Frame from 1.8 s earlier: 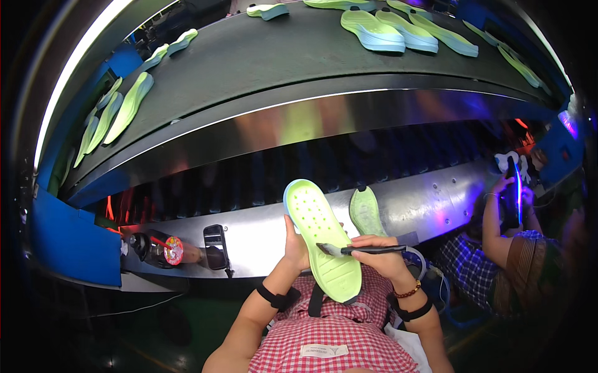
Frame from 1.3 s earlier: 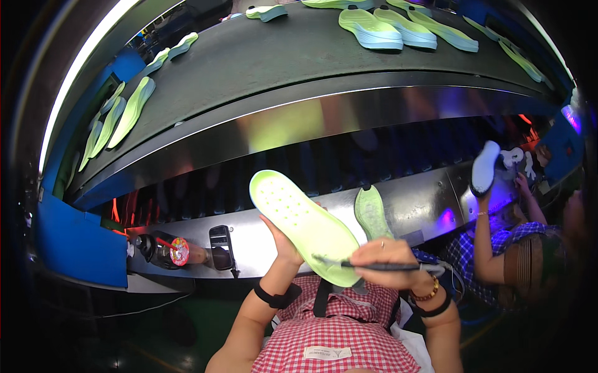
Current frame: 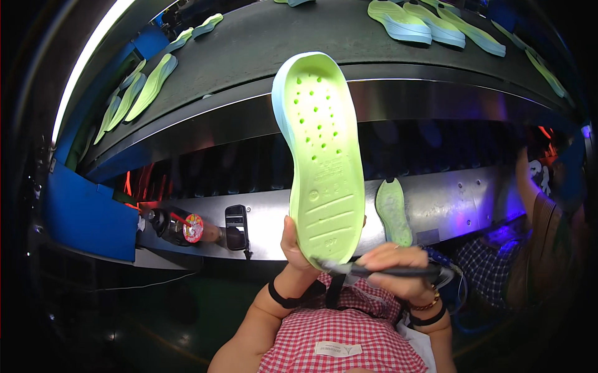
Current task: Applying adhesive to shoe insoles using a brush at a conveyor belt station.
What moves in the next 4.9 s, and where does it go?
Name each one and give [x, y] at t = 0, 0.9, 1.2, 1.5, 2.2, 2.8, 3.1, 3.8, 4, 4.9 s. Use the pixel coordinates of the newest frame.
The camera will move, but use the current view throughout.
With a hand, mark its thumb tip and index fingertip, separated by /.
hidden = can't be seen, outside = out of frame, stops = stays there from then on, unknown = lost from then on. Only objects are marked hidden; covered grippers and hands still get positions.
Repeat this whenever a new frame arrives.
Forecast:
black-handled glue brush: [376, 270] [380, 278] [397, 273] [399, 272] [398, 267] [388, 212] [372, 259] [423, 226] [424, 233] [433, 219]
green and blue shoe sole: [322, 163] [374, 183] [383, 232] [373, 243] [361, 223] [358, 221] [359, 205] [168, 68] stops
green and blue shoe sole: [399, 21] [399, 21] [399, 21] [399, 21] [399, 21] [399, 21] [399, 21] [399, 21] [399, 21] [349, 219]
left hand: [279, 215]/[330, 188] [316, 195]/[353, 192] [349, 223]/[368, 231] [337, 233]/[352, 243] [323, 226]/[344, 229] [333, 228]/[353, 224] [320, 217]/[341, 211] [320, 42]/[302, 33] [400, 50]/[376, 18] [326, 219]/[360, 208]
right hand: [369, 273]/[368, 261] [374, 292]/[367, 282] [390, 284]/[376, 281] [403, 277]/[386, 274] [395, 274]/[384, 260] [385, 216]/[390, 198] [389, 260]/[375, 247] [420, 231]/[422, 218] [421, 237]/[424, 227] [431, 222]/[431, 213]

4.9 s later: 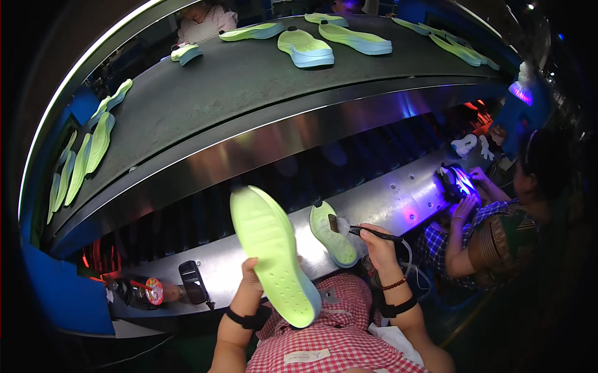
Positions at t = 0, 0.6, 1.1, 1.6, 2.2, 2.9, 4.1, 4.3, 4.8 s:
black-handled glue brush: [364, 230] [324, 227] [333, 283] [326, 243] [326, 261] [344, 279] [337, 282] [342, 270] [348, 255]
green and blue shoe sole: [274, 256] [305, 258] [275, 242] [296, 250] [254, 232] [240, 229] [320, 239] [312, 250] [300, 250]
left hand: [255, 260]/[285, 242] [269, 245]/[307, 237] [241, 235]/[275, 221] [260, 236]/[293, 224] [217, 241]/[255, 209] [195, 242]/[233, 201] [286, 245]/[308, 245] [286, 248]/[304, 252] [236, 251]/[271, 251]
right hand: [363, 233]/[362, 226] [318, 233]/[316, 224] [319, 287]/[312, 280] [314, 259]/[310, 249] [321, 270]/[315, 260] [335, 282]/[327, 274] [344, 290]/[330, 284] [348, 283]/[334, 280] [353, 271]/[343, 265]

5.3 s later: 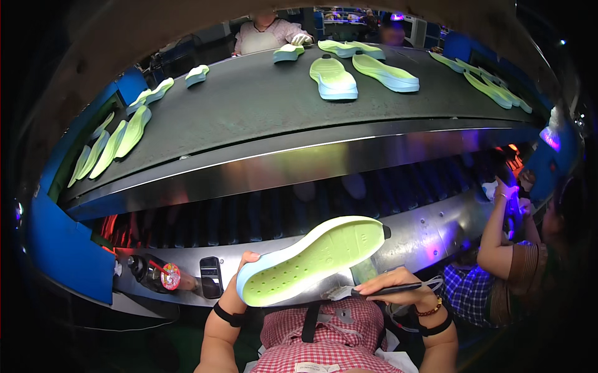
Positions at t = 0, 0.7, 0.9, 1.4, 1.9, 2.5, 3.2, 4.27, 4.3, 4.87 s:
black-handled glue brush: [376, 291] [378, 294] [345, 279] [346, 273] [334, 278] [339, 308] [355, 285] [348, 296] [346, 302] [373, 310]
green and blue shoe sole: [313, 260] [290, 258] [302, 261] [306, 265] [298, 260] [286, 254] [275, 232] [315, 206] [317, 207] [349, 270]
left hand: [254, 257]/[284, 260] [245, 242]/[271, 239] [266, 243]/[304, 236] [269, 249]/[311, 239] [262, 252]/[296, 236] [244, 248]/[286, 227] [228, 239]/[277, 211] [272, 242]/[304, 229] [274, 242]/[306, 229] [318, 263]/[332, 271]
right hand: [370, 292]/[365, 285] [365, 300]/[361, 290] [341, 288]/[337, 275] [344, 279]/[341, 270] [331, 283]/[328, 274] [330, 306]/[323, 297] [358, 291]/[352, 280] [343, 307]/[336, 297] [343, 313]/[336, 304] [374, 311]/[357, 312]

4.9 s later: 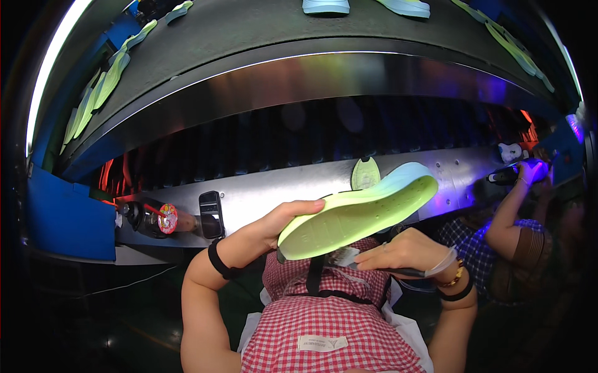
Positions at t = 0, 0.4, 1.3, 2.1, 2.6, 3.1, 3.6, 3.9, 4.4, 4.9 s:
black-handled glue brush: [381, 266] [395, 241] [424, 212] [403, 211] [407, 211] [416, 212] [416, 206] [414, 204] [390, 182] [381, 158]
green and blue shoe sole: [358, 214] [349, 213] [325, 92] outside stops
green and blue shoe sole: [326, 5] [326, 5] [326, 5] [326, 5] outside [463, 13] [433, 49] [360, 206] [360, 200] [363, 198]
green and blue shoe sole: [405, 7] [405, 7] [405, 7] [405, 7] [405, 7] [471, 19] [461, 22] stops
left hand: [321, 204]/[338, 213] [310, 206]/[327, 214] [247, 132]/[290, 116] [340, 19]/outside [369, 17]/[355, 9] [450, 39]/[436, 30] [375, 120]/[381, 100] [323, 187]/[368, 191] [312, 180]/[361, 177] [322, 178]/[360, 173]
right hand: [381, 267]/[363, 267] [400, 248]/[384, 242] [423, 222]/[418, 209] [406, 211]/[399, 203] [410, 211]/[402, 204] [414, 212]/[410, 203] [412, 209]/[412, 200] [411, 206]/[411, 199] [385, 184]/[381, 175] [370, 163]/[370, 154]

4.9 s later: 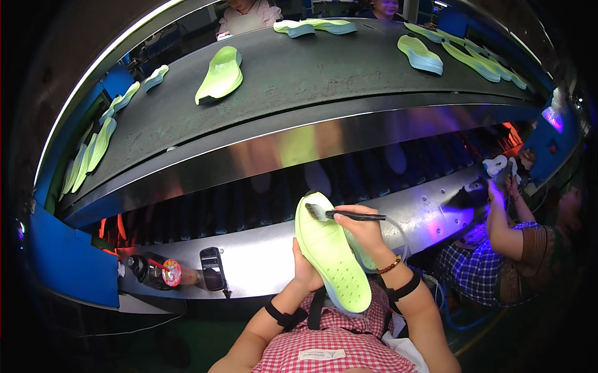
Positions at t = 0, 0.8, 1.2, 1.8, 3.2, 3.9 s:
black-handled glue brush: [346, 214] [356, 260] [357, 269] [372, 281] [394, 272] [395, 275]
green and blue shoe sole: [332, 253] [325, 249] [298, 228] [277, 220] [361, 247] [333, 250]
left hand: [296, 237]/[331, 228] [286, 232]/[325, 220] [255, 232]/[306, 206] [223, 230]/[269, 190] [320, 247]/[339, 251] [245, 237]/[284, 238]
right hand: [335, 221]/[335, 212] [344, 267]/[340, 257] [352, 278]/[346, 266] [366, 288]/[359, 277] [393, 284]/[381, 280] [391, 284]/[386, 276]

